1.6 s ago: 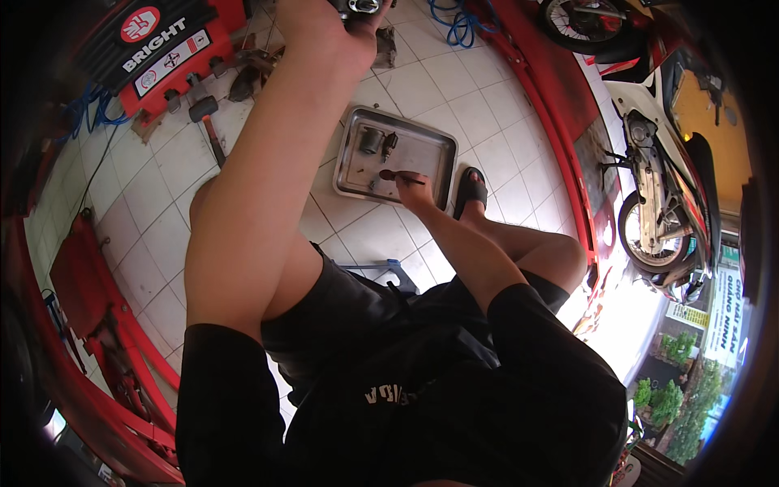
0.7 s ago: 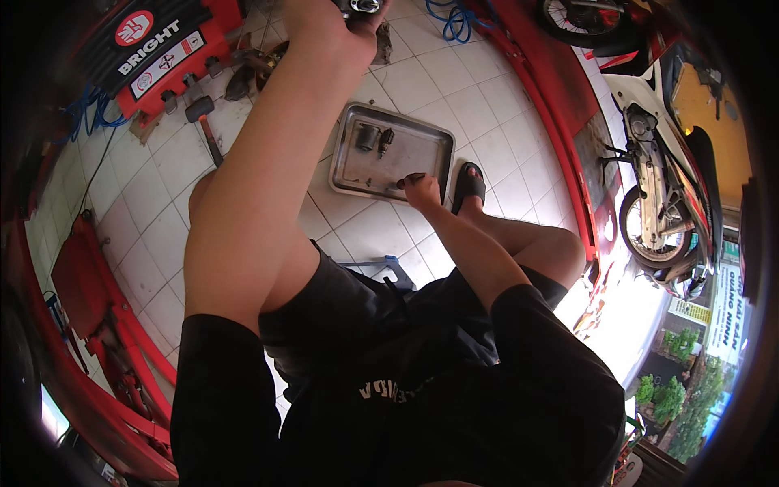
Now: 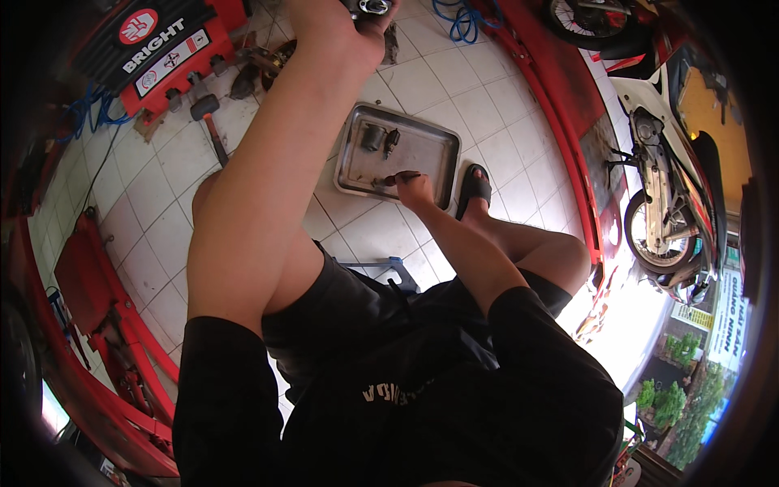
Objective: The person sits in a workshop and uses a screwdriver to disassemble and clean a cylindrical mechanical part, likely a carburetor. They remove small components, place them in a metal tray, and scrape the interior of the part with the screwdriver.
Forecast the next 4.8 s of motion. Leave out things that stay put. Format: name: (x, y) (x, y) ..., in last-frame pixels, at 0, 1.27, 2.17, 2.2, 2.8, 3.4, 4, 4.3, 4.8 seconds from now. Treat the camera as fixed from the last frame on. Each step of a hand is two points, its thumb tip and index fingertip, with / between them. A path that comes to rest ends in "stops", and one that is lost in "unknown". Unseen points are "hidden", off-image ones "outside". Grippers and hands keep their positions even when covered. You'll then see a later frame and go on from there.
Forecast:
long screwdriver with red handle: (405, 175) (484, 134) (481, 162) (482, 160) (518, 105) (517, 141) stops
metal motor end cap with brush holder: (370, 7) (366, 25) (468, 89) (467, 89) (492, 79) (499, 78) (494, 83) (483, 71) (487, 95)
left hand: outside outside (458, 39)/(489, 71) (457, 39)/(487, 71) (483, 41)/(500, 72) (499, 42)/(516, 67) (491, 50)/(509, 70) (469, 30)/(509, 66) (484, 65)/(499, 79)
right hand: (399, 176)/(393, 179) (465, 141)/(462, 154) (488, 133)/(501, 118) (492, 133)/(503, 119) (513, 115)/(529, 99) (520, 109)/(542, 99) (515, 113)/(536, 103) (508, 117)/(533, 104) (512, 118)/(529, 104)

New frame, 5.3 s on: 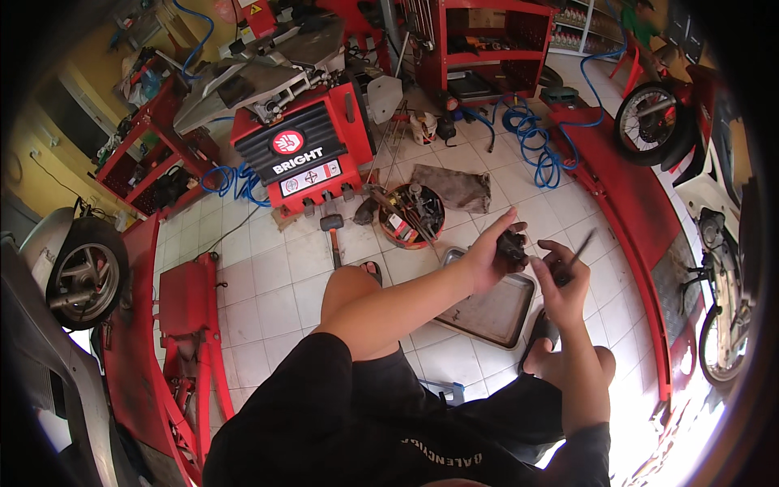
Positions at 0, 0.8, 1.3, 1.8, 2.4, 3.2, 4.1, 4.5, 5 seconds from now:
long screwdriver with red handle: (572, 259) hidden hidden hidden hidden (633, 246) (537, 247) (535, 250) (529, 256)
metal motor end cap with brush holder: (511, 250) (500, 229) (497, 229) (483, 222) (480, 220) (464, 216) stops
left hand: (509, 210)/(524, 229) (488, 187)/(503, 209) (487, 187)/(502, 208) (474, 182)/(489, 203) (471, 180)/(485, 201) (453, 177)/(473, 195) stops
right hand: (537, 260)/(543, 246) (625, 294)/(618, 292) (625, 303)/(620, 303) (654, 301)/(649, 301) (704, 293)/(698, 297) (655, 208)/(644, 219) (531, 255)/(518, 255) (532, 254)/(519, 265) (522, 266)/(511, 267)

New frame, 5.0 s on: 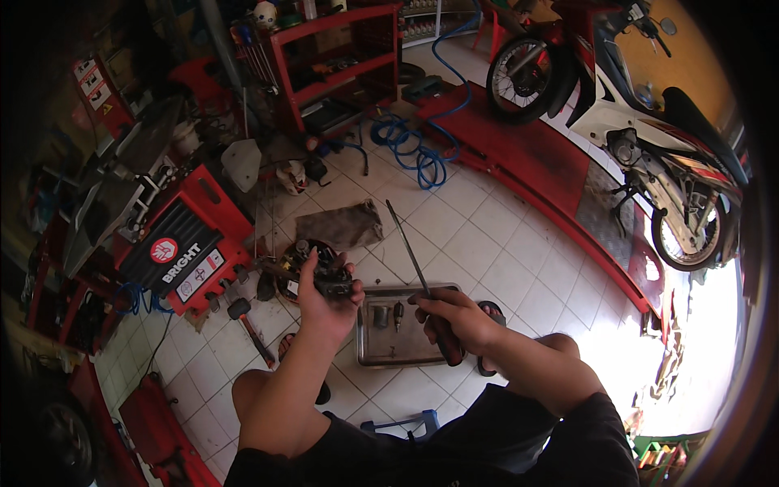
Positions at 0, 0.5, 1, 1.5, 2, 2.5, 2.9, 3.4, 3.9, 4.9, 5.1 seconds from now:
long screwdriver with red handle: (426, 287) (417, 289) (416, 290) (410, 298) (456, 255) (431, 255) (427, 263) (427, 265) (483, 227) (461, 240) (460, 242)
right hand: (422, 303)/(413, 305) (418, 305)/(408, 307) (415, 309)/(406, 310) (411, 316)/(403, 318) (435, 273)/(432, 293) (438, 277)/(426, 284) (435, 278)/(426, 292) (435, 277)/(422, 292) (483, 239)/(466, 250) (469, 252)/(451, 260) (470, 254)/(453, 262)

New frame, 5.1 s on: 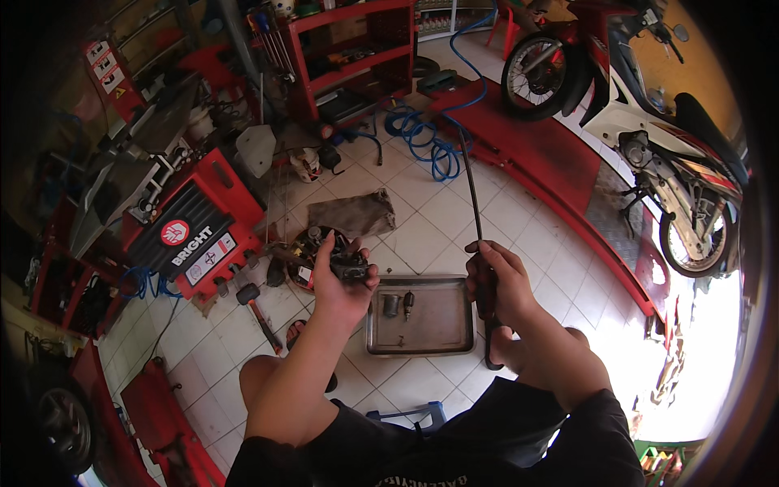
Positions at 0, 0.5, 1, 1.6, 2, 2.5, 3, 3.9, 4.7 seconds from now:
long screwdriver with red handle: (478, 230) (484, 238) (471, 248) (435, 269) (445, 268) stops
metal motor end cap with brush holder: (349, 265) (372, 257) (370, 243) (329, 261) (335, 262) stops
left hand: (328, 234)/(357, 240) (343, 224)/(368, 235) (330, 214)/(359, 222) (304, 229)/(337, 235) (312, 233)/(345, 240) stops
right hand: (487, 242)/(470, 249) (491, 248)/(478, 252) (479, 250)/(467, 261) (442, 285)/(432, 285) (453, 285)/(442, 283) stops

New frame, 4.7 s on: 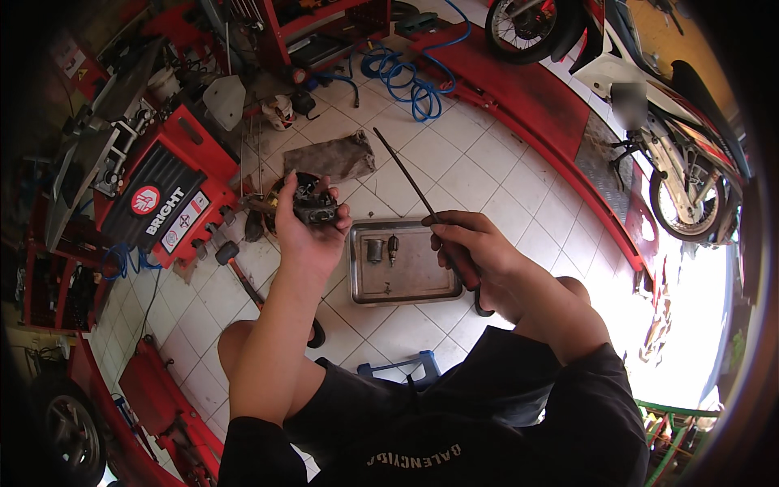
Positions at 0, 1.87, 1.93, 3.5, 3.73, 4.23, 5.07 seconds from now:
long screwdriver with red handle: (430, 211) (524, 165) (542, 162) (507, 132) (522, 138) (534, 148) (526, 162)
metal motor end cap with brush holder: (315, 206) (348, 231) (352, 239) hidden hidden hidden (373, 285)
cylindrical metal motor housing: (375, 250) (375, 250) (375, 250) hidden hidden hidden (374, 219)
left hand: (289, 174)/(325, 179) (358, 208)/(343, 203) (364, 220)/(348, 214) (378, 279)/(361, 275) (378, 277)/(360, 274) (375, 270)/(355, 265) (377, 215)/(372, 215)
right hand: (440, 230)/(427, 228) (503, 161)/(485, 183) (522, 159)/(500, 181) (498, 186)/(490, 193) (514, 190)/(507, 211) (528, 176)/(518, 210) (511, 161)/(498, 180)

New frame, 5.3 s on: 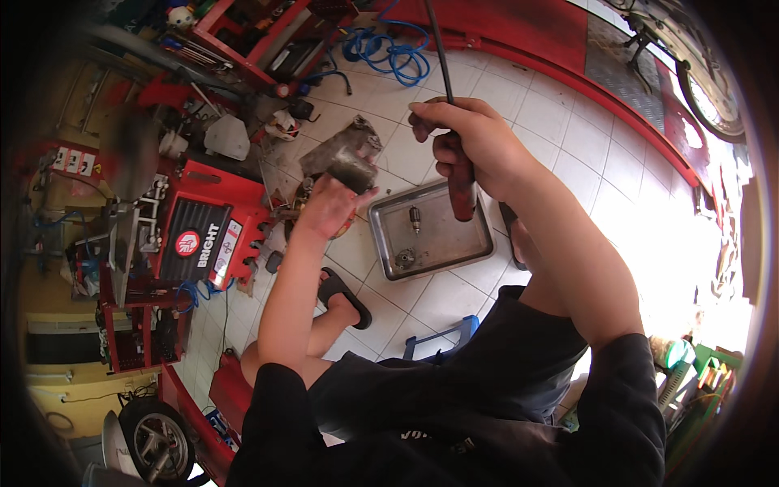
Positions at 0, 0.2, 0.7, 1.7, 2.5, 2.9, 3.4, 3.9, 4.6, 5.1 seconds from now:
long screwdriver with red handle: (449, 93) (446, 96) (425, 92) (405, 148) (418, 141) (449, 213) (420, 211) (423, 200) (405, 129) (353, 219)
cylindrical metal motor housing: (353, 173) (400, 227) (326, 233) hidden (312, 251) (275, 252) (246, 243) (257, 224) (303, 223) (331, 233)
motor armature rotor: (415, 218) (415, 218) (415, 218) (415, 218) (415, 218) (415, 218) (415, 219) (423, 217) (361, 151) (327, 213)
left hand: (346, 176)/(358, 159) (411, 218)/(407, 207) (370, 236)/(347, 204) (326, 219)/(331, 212) (308, 225)/(319, 214) (267, 225)/(266, 211) (253, 221)/(254, 218) (261, 202)/(260, 198) (327, 225)/(306, 201) (359, 240)/(346, 214)
right hand: (420, 107)/(415, 124) (417, 109)/(417, 123) (399, 115)/(400, 129) (368, 151)/(374, 145) (402, 163)/(411, 168) (444, 236)/(451, 228) (420, 233)/(432, 233) (427, 209)/(439, 209) (383, 115)/(403, 122) (353, 174)/(371, 185)

